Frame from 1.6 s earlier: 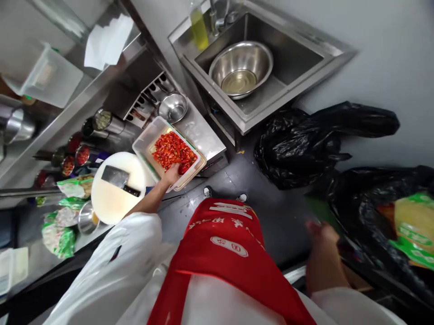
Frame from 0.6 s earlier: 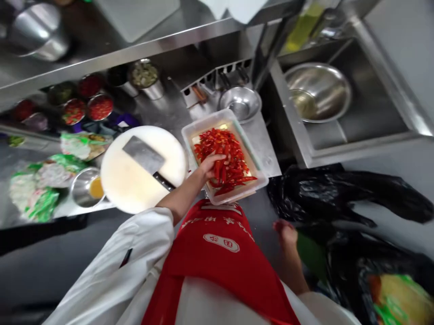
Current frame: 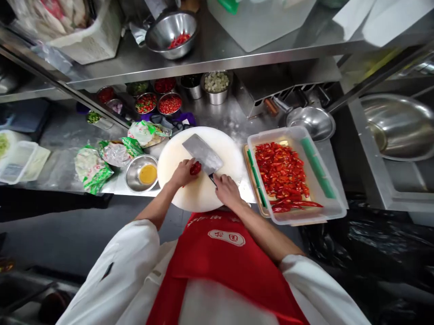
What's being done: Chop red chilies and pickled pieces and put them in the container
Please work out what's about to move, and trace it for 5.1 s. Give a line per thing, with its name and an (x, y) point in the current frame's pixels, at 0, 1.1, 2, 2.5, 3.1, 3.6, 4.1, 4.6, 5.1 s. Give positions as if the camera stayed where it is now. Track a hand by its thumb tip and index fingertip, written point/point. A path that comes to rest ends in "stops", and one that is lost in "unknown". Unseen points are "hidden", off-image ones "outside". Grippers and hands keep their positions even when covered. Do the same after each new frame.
steel cleaver with black handle: (205, 158) (202, 173) (192, 167) (192, 176) (189, 172) (184, 166) (183, 175) (190, 184) (186, 185)
left hand: (194, 177)/(194, 160) (195, 179)/(196, 173) (196, 177)/(199, 173) (194, 177)/(196, 175) (193, 180)/(194, 177) (193, 183)/(194, 179) (191, 182)/(194, 180) (189, 183)/(192, 182) (187, 187)/(189, 185)
right hand: (216, 189)/(212, 175) (219, 199)/(219, 192) (197, 176)/(197, 174) (212, 201)/(211, 194) (209, 194)/(208, 190) (198, 184)/(199, 182) (196, 189)/(197, 189) (206, 204)/(206, 202) (207, 209)/(209, 207)

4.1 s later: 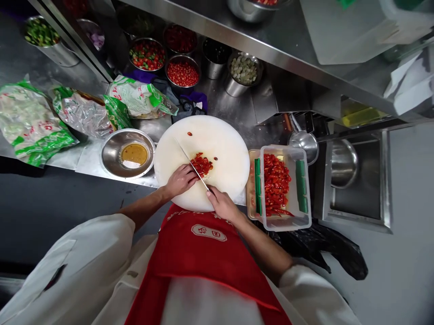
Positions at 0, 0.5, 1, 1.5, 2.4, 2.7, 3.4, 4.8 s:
steel cleaver with black handle: (197, 172) (209, 187) (205, 186) (194, 168) (194, 185) (200, 171) (216, 188) hidden
left hand: (199, 179)/(200, 177) (196, 180)/(198, 178) (192, 183)/(194, 181) (190, 184)/(192, 181) (187, 183)/(188, 183) (185, 176)/(187, 175) (194, 187)/(205, 171) (272, 169)/(269, 161)
right hand: (212, 192)/(207, 189) (225, 211)/(218, 206) (228, 219)/(221, 212) (211, 196)/(206, 190) (210, 210)/(205, 207) (211, 203)/(208, 204) (216, 221)/(218, 216) unknown

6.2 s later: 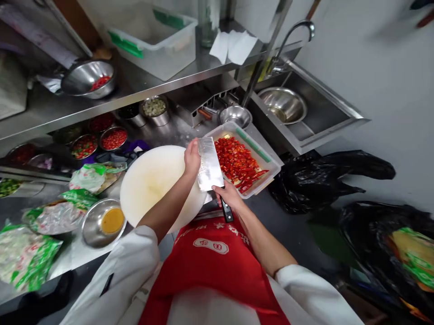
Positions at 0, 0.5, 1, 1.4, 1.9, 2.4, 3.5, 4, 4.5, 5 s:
steel cleaver with black handle: (211, 169) (261, 145) (271, 143) (270, 145) (280, 143) (280, 139) (282, 139) (287, 138) (285, 137) (247, 154)
handful of red chilies: hidden hidden hidden hidden hidden hidden (250, 178) (249, 172) (236, 157) (184, 164)
left hand: (195, 142)/(198, 139) (237, 154)/(236, 159) (251, 186)/(246, 182) (254, 181)/(250, 180) (248, 185)/(245, 182) (266, 175)/(260, 171) (252, 182)/(247, 183) (251, 172)/(249, 170) (246, 154)/(238, 151) (192, 161)/(187, 160)
right hand: (212, 187)/(217, 187) (276, 163)/(271, 160) (288, 161)/(281, 159) (285, 164)/(277, 160) (294, 166)/(286, 163) (293, 164)/(285, 158) (291, 166)/(284, 161) (294, 165)/(288, 159) (291, 166)/(286, 158) (256, 173)/(252, 168)

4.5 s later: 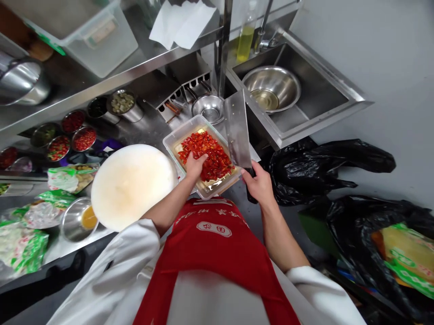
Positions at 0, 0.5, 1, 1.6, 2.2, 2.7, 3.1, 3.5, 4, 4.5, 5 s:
steel cleaver with black handle: (239, 136) (205, 155) (145, 173) (136, 186) (130, 187) (120, 188) (129, 196) (117, 188) (114, 188) (115, 188) (114, 195)
handful of red chilies: (197, 157) (125, 171) (113, 192) (103, 197) (96, 201) (97, 200) (96, 200) (92, 202) stops
left hand: (207, 154)/(201, 150) (146, 165)/(143, 163) (137, 194)/(131, 180) (135, 196)/(136, 190) (128, 200)/(131, 197) (130, 198)/(133, 195) (128, 196)/(134, 195) (127, 200)/(130, 197) (127, 202)/(129, 198) (126, 202)/(130, 200) (125, 204)/(128, 202)
right hand: (243, 170)/(242, 159) (211, 176)/(213, 169) (158, 189)/(157, 181) (150, 204)/(149, 194) (144, 203)/(144, 196) (135, 200)/(141, 199) (136, 210)/(142, 211) (128, 202)/(135, 202) (125, 201)/(132, 199) (126, 203)/(132, 202) (128, 210)/(134, 209)

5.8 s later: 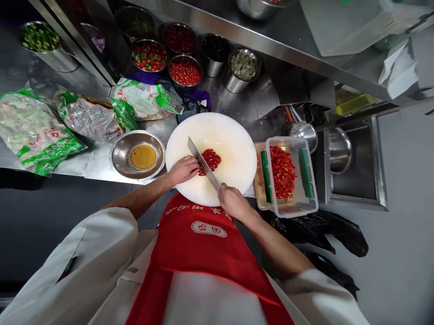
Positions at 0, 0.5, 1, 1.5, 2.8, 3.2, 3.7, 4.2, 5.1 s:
steel cleaver with black handle: (206, 168) (211, 179) (206, 173) (216, 160) (317, 194) (305, 182) (251, 162) (225, 169) (342, 183)
handful of red chilies: (209, 162) (207, 163) (205, 164) (205, 164) (363, 194) hidden hidden hidden hidden
left hand: (199, 170)/(199, 171) (195, 172)/(197, 172) (187, 167)/(187, 169) (192, 168)/(192, 167) (325, 172)/(321, 162) (220, 143)/(210, 136) (207, 149)/(198, 140) (238, 156)/(232, 147) (284, 182)/(284, 165)
right hand: (220, 191)/(221, 193) (223, 199)/(225, 202) (222, 197)/(224, 199) (221, 185)/(222, 189) (309, 214)/(309, 216) (307, 207)/(303, 210) (248, 178)/(250, 179) (223, 187)/(226, 189) (343, 212)/(338, 208)

